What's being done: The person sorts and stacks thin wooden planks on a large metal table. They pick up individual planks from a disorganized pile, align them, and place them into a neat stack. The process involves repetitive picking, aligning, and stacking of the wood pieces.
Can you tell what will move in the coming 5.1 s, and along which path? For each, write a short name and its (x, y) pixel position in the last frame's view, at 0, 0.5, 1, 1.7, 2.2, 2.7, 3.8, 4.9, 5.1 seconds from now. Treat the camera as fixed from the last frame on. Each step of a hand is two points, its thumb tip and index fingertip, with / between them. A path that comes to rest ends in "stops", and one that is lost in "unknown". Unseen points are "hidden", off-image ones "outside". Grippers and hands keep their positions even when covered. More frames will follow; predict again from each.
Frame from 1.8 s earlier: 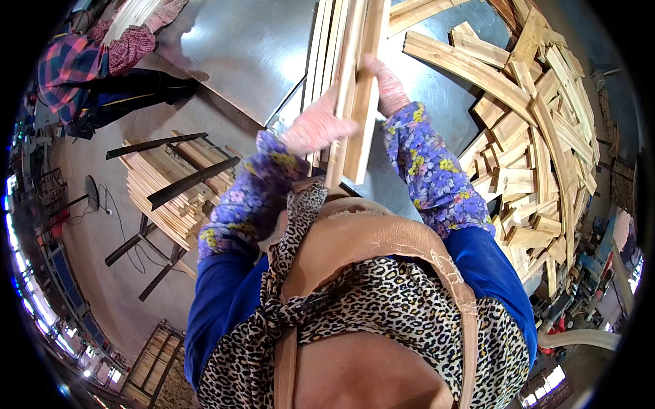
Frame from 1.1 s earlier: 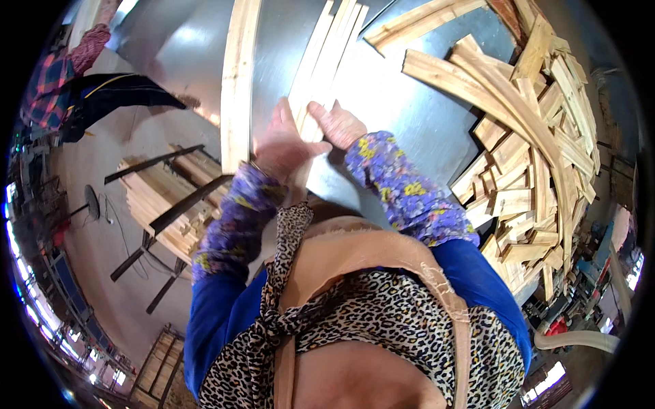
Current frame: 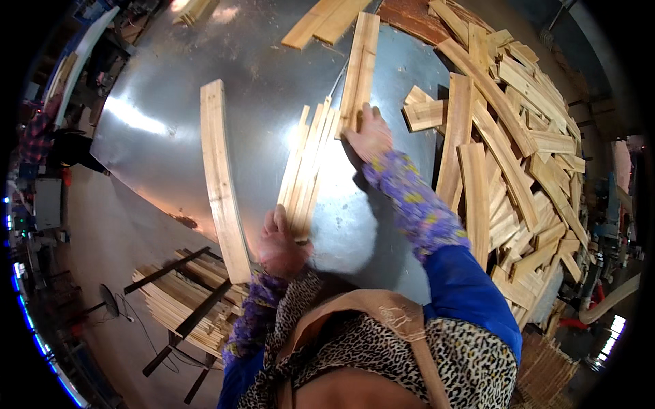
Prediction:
bundle of pale curved planks: (307, 169) (300, 174) (283, 159) (247, 176) stops
knotty wooden plank: (358, 74) (383, 125) (307, 167) (282, 145) (282, 145) (282, 145) hidden hidden hidden
wide yellowish plank: hidden hidden (426, 103) (426, 103) (406, 149) (386, 128) (296, 206) (296, 199) (289, 206)
curved tan plank: hidden hidden (470, 155) (470, 155) (447, 83) (395, 126) hidden (279, 213) hidden
brownish wooden plank: hidden hidden (452, 221) (452, 221) (452, 221) (452, 221) (452, 221) (399, 158) (393, 148)
left hand: (305, 240)/(278, 206) (281, 211)/(295, 201) (300, 234)/(264, 207) (354, 154)/(347, 131) (391, 108)/(378, 110) (383, 138)/(378, 143) (272, 258)/(315, 228) (278, 274)/(269, 257) (262, 271)/(252, 258)
right hand: (350, 129)/(366, 110) (395, 164)/(384, 139) (305, 272)/(302, 244) (452, 141)/(447, 124) (484, 124)/(487, 100) (399, 211)/(421, 163) (282, 265)/(278, 241) (394, 193)/(404, 170) (409, 204)/(427, 179)

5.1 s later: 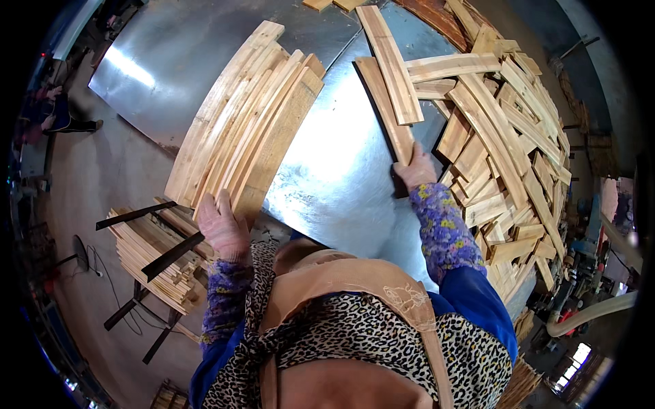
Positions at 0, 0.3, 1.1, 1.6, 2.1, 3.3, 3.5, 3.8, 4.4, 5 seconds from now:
bundle of pale curved planks: (246, 128) (246, 128) (246, 128) (246, 128) (246, 128) (253, 112) (154, 60) stops
wide yellowish plank: (278, 143) (283, 139) (297, 149) (223, 91) (239, 123) hidden hidden hidden hidden hidden
brownish wooden plank: (387, 110) (318, 121) (335, 148) (300, 109) hidden hidden hidden hidden hidden hidden
pink-streaked wooden plank: (390, 63) (390, 63) (390, 63) (390, 63) (390, 63) (322, 112) (294, 126) (291, 121) stops
light wooden plank: (450, 66) (450, 66) (450, 66) (450, 66) (450, 66) (450, 66) (450, 66) (410, 26) (370, 91) (378, 89)
left hand: (240, 209)/(232, 192) (299, 186)/(291, 169) (275, 211)/(270, 208) (213, 83)/(218, 83) (207, 141)/(215, 94) (234, 81)/(221, 67) (306, 85)/(299, 66) (353, 116)/(347, 95) (354, 127)/(341, 116) (345, 116)/(371, 131)
right hand: (396, 165)/(415, 145) (284, 195)/(293, 195) (312, 195)/(321, 181) (296, 125)/(283, 141) (315, 112)/(317, 106) (297, 187)/(306, 159) (316, 131)/(319, 115) (374, 64)/(398, 54) (446, 158)/(461, 139) (460, 98)/(461, 84)

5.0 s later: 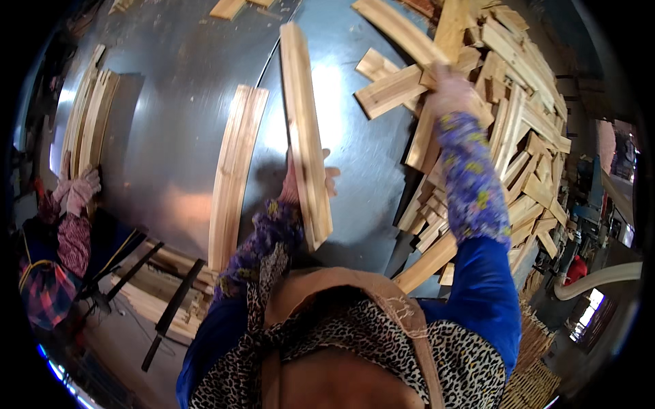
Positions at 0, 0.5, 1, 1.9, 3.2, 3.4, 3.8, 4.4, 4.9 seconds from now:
light wooden plank: (305, 138) (324, 115) (321, 107) hidden hidden hidden hidden hidden hidden
bundle of thin planks: hidden hidden hidden (330, 130) (340, 280) (351, 287) (301, 330) (235, 301) (187, 243)
golden wooden plank: (452, 29) (452, 29) (412, 49) (340, 111) (331, 192) (342, 203) (295, 191) (234, 175) (223, 168)
pale wooden plank: hidden hidden (426, 72) (363, 125) hidden hidden hidden hidden hidden
brown wooden plank: hidden hidden (440, 98) (440, 98) (396, 145) (308, 180) hidden hidden hidden
yellow-tan wooden plank: hidden hidden hidden (404, 312) (404, 312) (404, 312) (388, 264) (256, 228) hidden
left hand: (290, 149)/(325, 156) (309, 131)/(353, 137) (304, 127)/(345, 138) (298, 141)/(333, 158) (293, 187)/(342, 192) (308, 210)/(326, 193) (296, 237)/(257, 191) (264, 246)/(222, 217) (262, 248)/(225, 227)
right hand: (435, 89)/(435, 69) (367, 135)/(376, 121) (383, 90)/(397, 75) (358, 161)/(367, 139) (394, 197)/(403, 172) (360, 262)/(370, 238) (387, 273)/(404, 249) (255, 201)/(269, 177) (230, 68)/(249, 46)

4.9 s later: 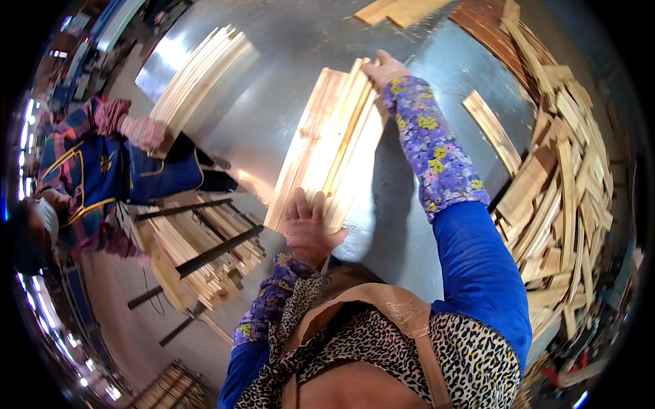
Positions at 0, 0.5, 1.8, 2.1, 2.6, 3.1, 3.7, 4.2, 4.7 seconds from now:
bundle of thin planks: (346, 143) (334, 179) (336, 133) (236, 83) stops
golden wooden plank: (348, 133) (331, 131) (287, 105) stops
long pale plank: hidden hidden (492, 176) (465, 157) (474, 145) (463, 115) (420, 182) (397, 176) (415, 184)
long tan plank: hidden hidden hidden (540, 195) (493, 176) (486, 179) (426, 134) hidden hidden
orange-tinted curved plank: hidden hidden hidden (558, 144) (558, 144) (558, 144) (498, 114) (421, 152) hidden
pale streaked plank: hidden hidden hidden hidden hidden (504, 188) (504, 188) (482, 156) (424, 176)
left hand: (340, 229)/(318, 192) (310, 204)/(297, 187) (321, 195)/(304, 162) (334, 128)/(368, 158) (405, 180)/(421, 145) (454, 164)/(440, 133) (416, 172)/(415, 164) (384, 167)/(411, 176) (386, 175)/(420, 195)
right hand: (367, 62)/(382, 53) (373, 173)/(373, 167) (369, 160)/(375, 145) (506, 177)/(524, 158) (492, 202)/(504, 168) (457, 232)/(462, 219) (509, 147)/(510, 119) (442, 201)/(468, 182) (446, 216)/(470, 196)

